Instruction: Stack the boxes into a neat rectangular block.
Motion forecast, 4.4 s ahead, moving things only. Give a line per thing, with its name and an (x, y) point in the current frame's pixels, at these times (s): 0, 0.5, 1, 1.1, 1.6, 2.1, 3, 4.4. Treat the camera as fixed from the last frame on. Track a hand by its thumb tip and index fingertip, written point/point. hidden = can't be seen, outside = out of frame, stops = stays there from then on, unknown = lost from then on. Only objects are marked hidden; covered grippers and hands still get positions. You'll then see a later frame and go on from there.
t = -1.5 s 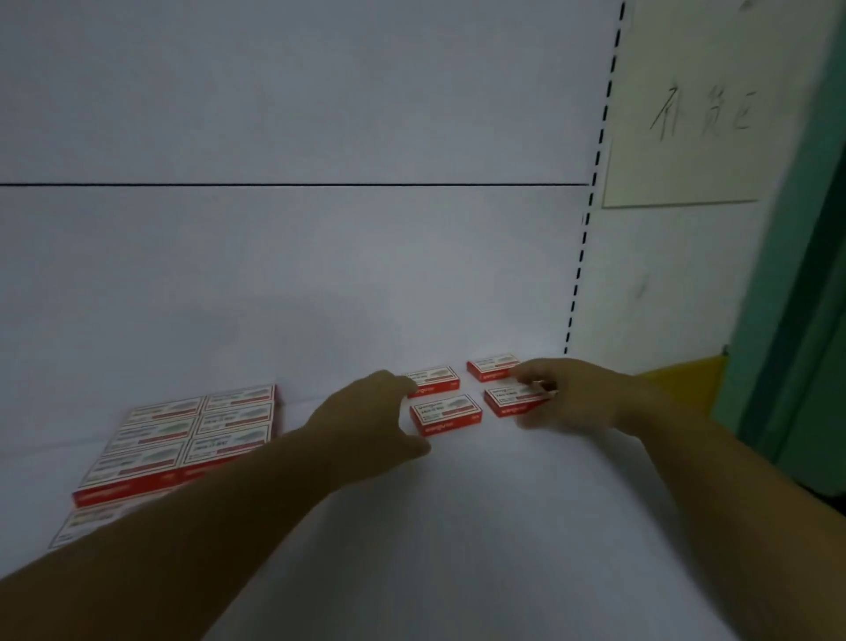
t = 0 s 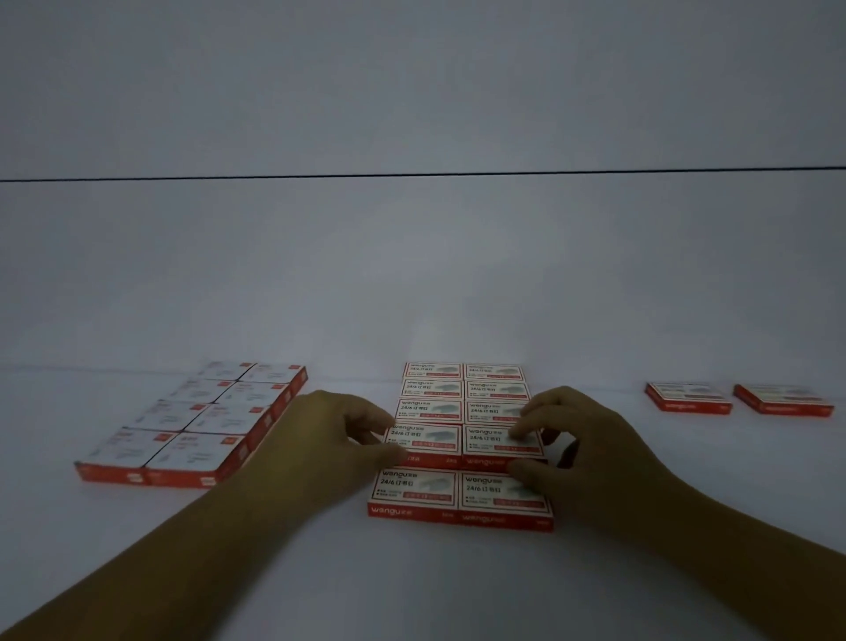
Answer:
small red and white staple box: (689, 397) (694, 397) (698, 398) (695, 405) (631, 363) (430, 429) (420, 474) (431, 473)
small red and white staple box: (783, 399) (783, 399) (769, 401) (766, 401) (710, 370) (553, 409) (502, 478) (501, 476)
left hand: (408, 447)/(404, 435) (527, 382)/(508, 370) (692, 412)/(672, 400) (687, 416)/(669, 404) (622, 375)/(622, 337) (414, 462)/(428, 418) (443, 508)/(437, 409) (422, 348)/(414, 344)
right hand: (501, 467)/(505, 434) (612, 397)/(593, 378) (818, 415)/(784, 402) (823, 420)/(786, 406) (721, 390)/(720, 349) (568, 439)/(559, 385) (498, 511)/(490, 431) (496, 370)/(497, 383)

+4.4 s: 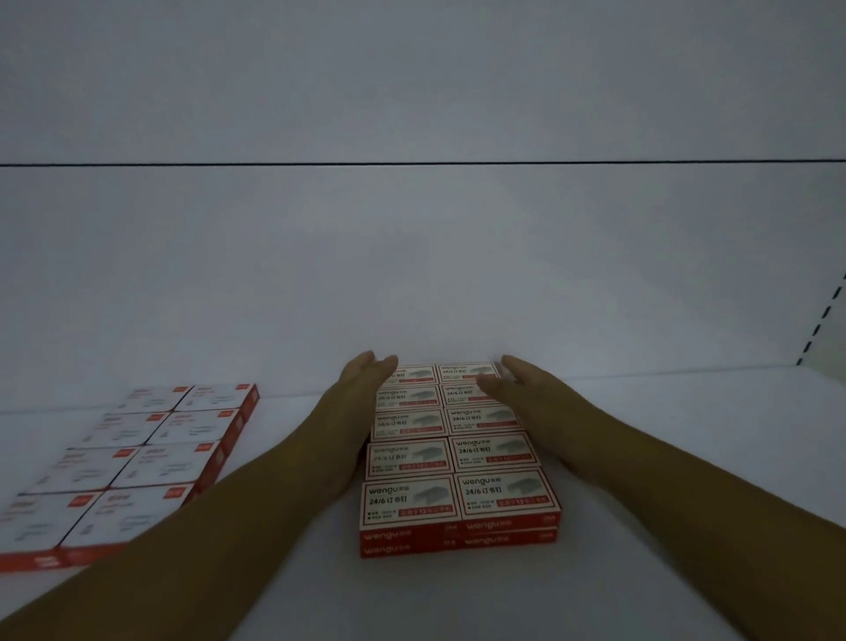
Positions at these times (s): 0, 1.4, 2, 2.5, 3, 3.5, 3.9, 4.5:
left hand: (395, 357)/(381, 350) (458, 551)/(445, 418) unknown
right hand: (477, 375)/(478, 388) (480, 529)/(471, 400) unknown

